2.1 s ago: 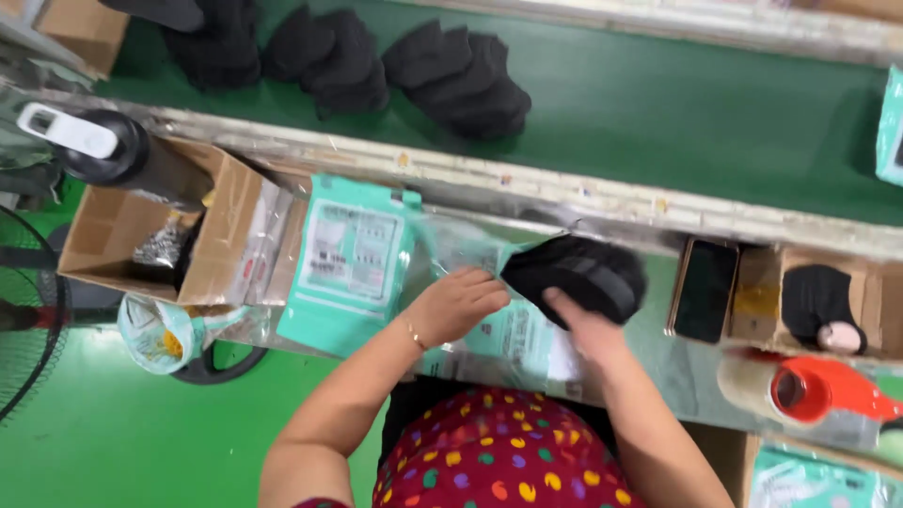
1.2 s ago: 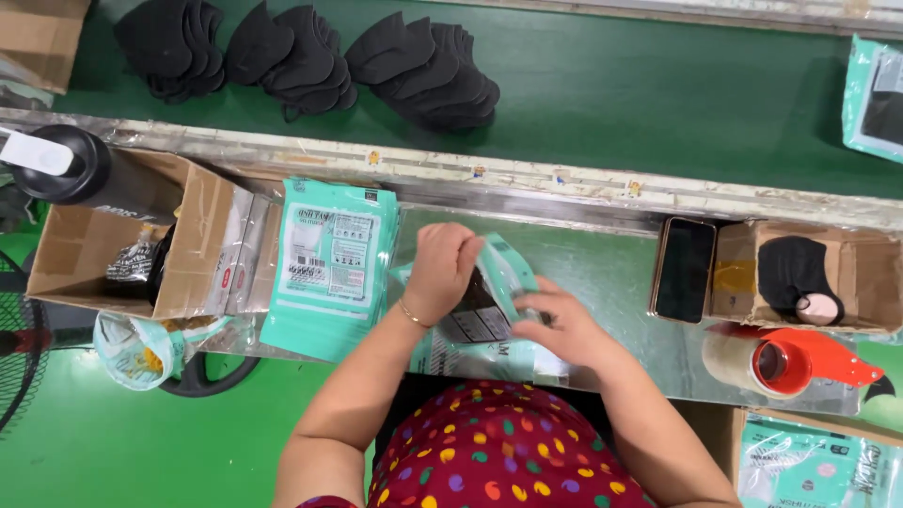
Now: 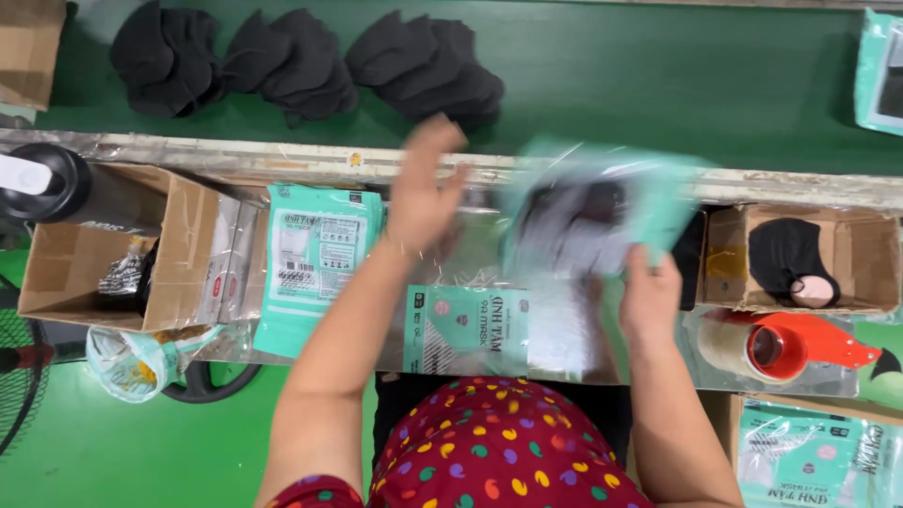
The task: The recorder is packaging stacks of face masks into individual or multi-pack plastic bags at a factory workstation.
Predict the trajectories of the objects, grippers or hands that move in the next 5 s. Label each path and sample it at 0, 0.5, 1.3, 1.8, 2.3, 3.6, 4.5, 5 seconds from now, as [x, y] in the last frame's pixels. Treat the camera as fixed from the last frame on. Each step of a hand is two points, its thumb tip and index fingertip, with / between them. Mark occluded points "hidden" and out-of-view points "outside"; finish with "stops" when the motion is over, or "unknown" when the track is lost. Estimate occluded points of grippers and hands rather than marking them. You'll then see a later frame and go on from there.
stack of black masks: [576, 212] [797, 68] stops
teal plastic mask bag: [595, 212] [770, 65] stops
stack of black masks: [426, 68] [568, 142] [516, 268] [519, 279] [511, 279] [445, 314] [451, 312] [642, 99]
teal plastic mask bag: [316, 265] [316, 265] [316, 265] [316, 265] [329, 262] [467, 303] [470, 305] [637, 79]
stack of black masks: [291, 63] [291, 63] [291, 63] [291, 63] [291, 63] [291, 63] [291, 63] [400, 72]
left hand: [468, 167]/[457, 134] [552, 170]/[587, 146] [495, 287]/[493, 207] [370, 228]/[367, 211] [371, 227]/[355, 227] [494, 275]/[481, 269] [488, 259]/[474, 261] [432, 116]/[397, 57]
right hand: [612, 256]/[608, 255] [609, 272]/[665, 232] [515, 302]/[576, 223] [527, 294]/[517, 270] [529, 302]/[527, 282] [516, 287]/[522, 267] [517, 286]/[522, 282] [579, 267]/[570, 255]

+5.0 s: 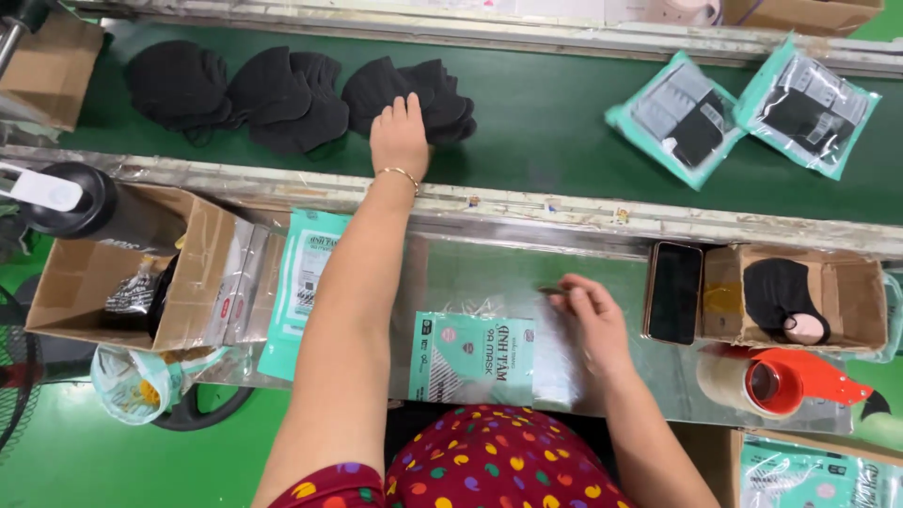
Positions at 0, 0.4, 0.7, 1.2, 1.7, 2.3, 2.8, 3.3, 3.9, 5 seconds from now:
stack of black masks: [412, 102] [537, 294] [507, 297] [523, 285] [518, 292] [531, 282] [484, 288] [465, 334] [477, 305] [671, 114]
teal plastic mask bag: [303, 286] [303, 286] [303, 286] [303, 286] [321, 282] [417, 294] [442, 322] [467, 329] [486, 308] [675, 106]
stack of black masks: [288, 100] [288, 100] [288, 100] [288, 100] [288, 100] [288, 100] [288, 100] [288, 100] [288, 100] [511, 285]
left hand: [439, 143]/[409, 87] [503, 318]/[503, 259] [500, 343]/[489, 257] [352, 216]/[342, 203] [354, 237]/[345, 225] [457, 315]/[470, 309] [453, 265]/[446, 269] [491, 306]/[485, 300] [471, 260]/[470, 253] [490, 317]/[482, 239]
right hand: [577, 291]/[567, 279] [528, 306]/[539, 265] [503, 310]/[538, 249] [523, 313]/[520, 294] [525, 325]/[523, 296] [506, 302]/[506, 287] [505, 318]/[503, 315] [502, 319]/[501, 281] [537, 303]/[537, 299] [516, 310]/[544, 255]

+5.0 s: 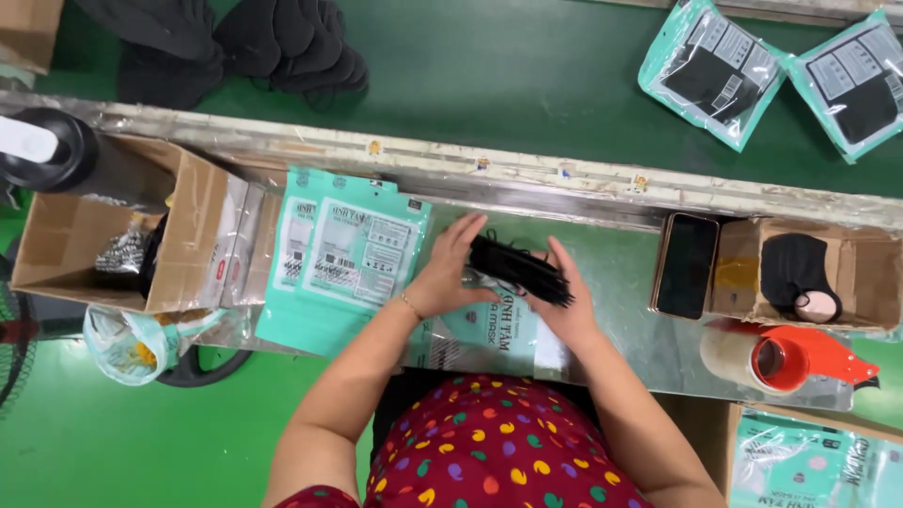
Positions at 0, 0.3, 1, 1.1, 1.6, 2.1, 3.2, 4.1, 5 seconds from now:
stack of black masks: [519, 270] [519, 275] [536, 276] [541, 280] [555, 259] [516, 268] [509, 307] [739, 133] [739, 133]
teal plastic mask bag: [361, 262] [361, 262] [364, 264] [360, 270] [436, 254] [477, 291] [509, 316] [733, 114] [733, 114]
stack of black masks: [291, 47] [291, 47] [291, 47] [291, 47] [291, 47] [291, 47] [291, 47] [291, 47] [486, 221]
left hand: [495, 301]/[489, 221] [499, 314]/[492, 219] [382, 217]/[368, 206] [380, 223]/[366, 218] [462, 293]/[474, 288] [460, 251]/[457, 250] [516, 283]/[502, 280] [444, 202]/[429, 166] [501, 257]/[526, 254]
right hand: [522, 295]/[553, 239] [527, 299]/[543, 254] [522, 300]/[523, 285] [526, 294]/[525, 270] [533, 277]/[538, 256] [525, 295]/[522, 275] [534, 303]/[552, 299] [554, 274]/[554, 265] [528, 273]/[544, 234]

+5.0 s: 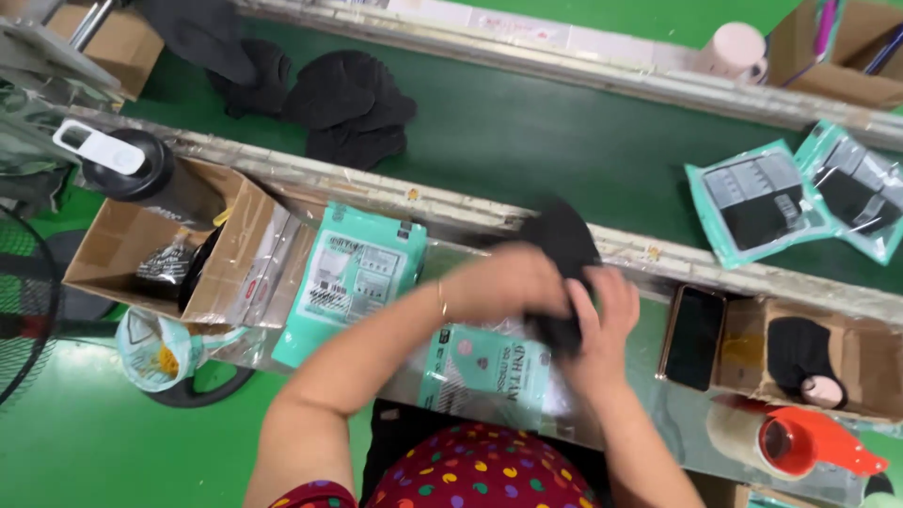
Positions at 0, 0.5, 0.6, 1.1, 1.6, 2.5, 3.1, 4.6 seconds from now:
stack of black masks: [560, 275] [523, 304] [519, 319] [512, 323] [537, 315] [529, 312] [460, 338] [761, 175]
teal plastic mask bag: [353, 282] [353, 282] [353, 282] [353, 282] [364, 282] [480, 319] [473, 339] [758, 161]
stack of black masks: [350, 107] [350, 107] [350, 107] [350, 107] [350, 107] [350, 107] [350, 107] [508, 163]
left hand: [536, 302]/[561, 302] [497, 346]/[499, 259] [494, 336]/[494, 254] [482, 330]/[500, 294] [387, 239]/[376, 229] [478, 303]/[473, 282] [504, 312]/[504, 308] [497, 180]/[523, 166]
right hand: [557, 319]/[580, 285] [514, 348]/[540, 302] [513, 346]/[529, 300] [496, 348]/[509, 290] [529, 329]/[533, 296] [501, 345]/[504, 316] [492, 358]/[488, 354] [569, 320]/[608, 288]

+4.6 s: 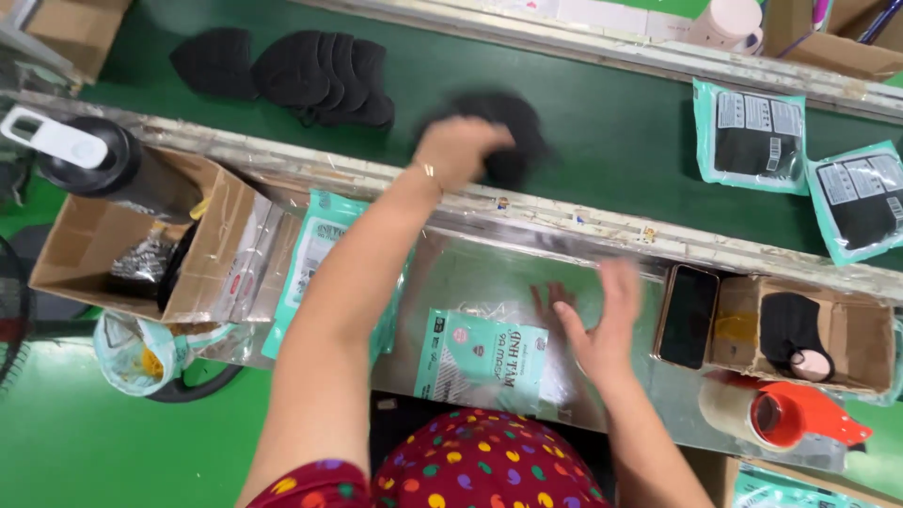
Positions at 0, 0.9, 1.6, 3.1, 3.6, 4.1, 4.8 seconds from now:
stack of black masks: [494, 137] [534, 293] [520, 302] [543, 275] [525, 283] [483, 298] [465, 343]
teal plastic mask bag: [322, 271] [322, 271] [322, 271] [437, 267] [433, 280] [450, 336] [463, 329]
left hand: [485, 157]/[511, 142] [504, 363]/[510, 256] [380, 217]/[378, 198] [458, 302]/[471, 294] [469, 317]/[478, 313] [460, 266]/[458, 267] [496, 306]/[496, 303]
right hand: [561, 298]/[600, 264] [506, 324]/[559, 260] [522, 322]/[529, 286] [516, 292]/[526, 275] [498, 307]/[497, 285] [494, 323]/[488, 310] [479, 342]/[478, 329]

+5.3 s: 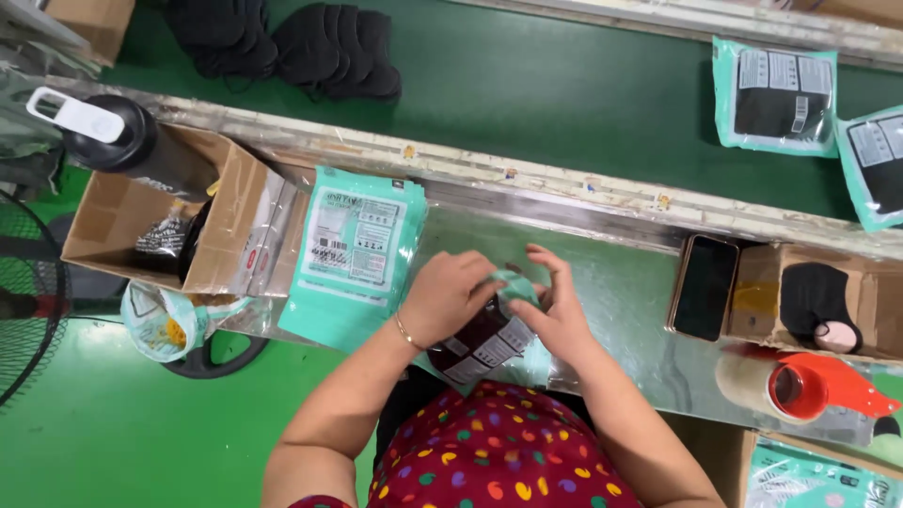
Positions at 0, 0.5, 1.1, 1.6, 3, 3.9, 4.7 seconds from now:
stack of black masks: [476, 332] [476, 313] [729, 137] stops
teal plastic mask bag: [487, 327] [486, 311] [717, 120] stops
stack of black masks: [336, 51] [336, 51] [461, 58] [560, 276] [522, 284] [539, 265] [471, 302]
teal plastic mask bag: [353, 254] [353, 254] [353, 254] [353, 254] [368, 252] [446, 254] [471, 298]
left hand: [503, 288]/[492, 281] [490, 274]/[484, 272] [515, 117]/[480, 58] [515, 292]/[535, 260] [376, 201]/[366, 189] [476, 300]/[491, 293] [497, 261]/[497, 254]
right hand: [514, 301]/[525, 251] [511, 301]/[514, 292] [564, 287]/[565, 279] [546, 278]/[548, 247] [528, 299]/[529, 277] [507, 294]/[508, 275] [498, 316]/[490, 303]

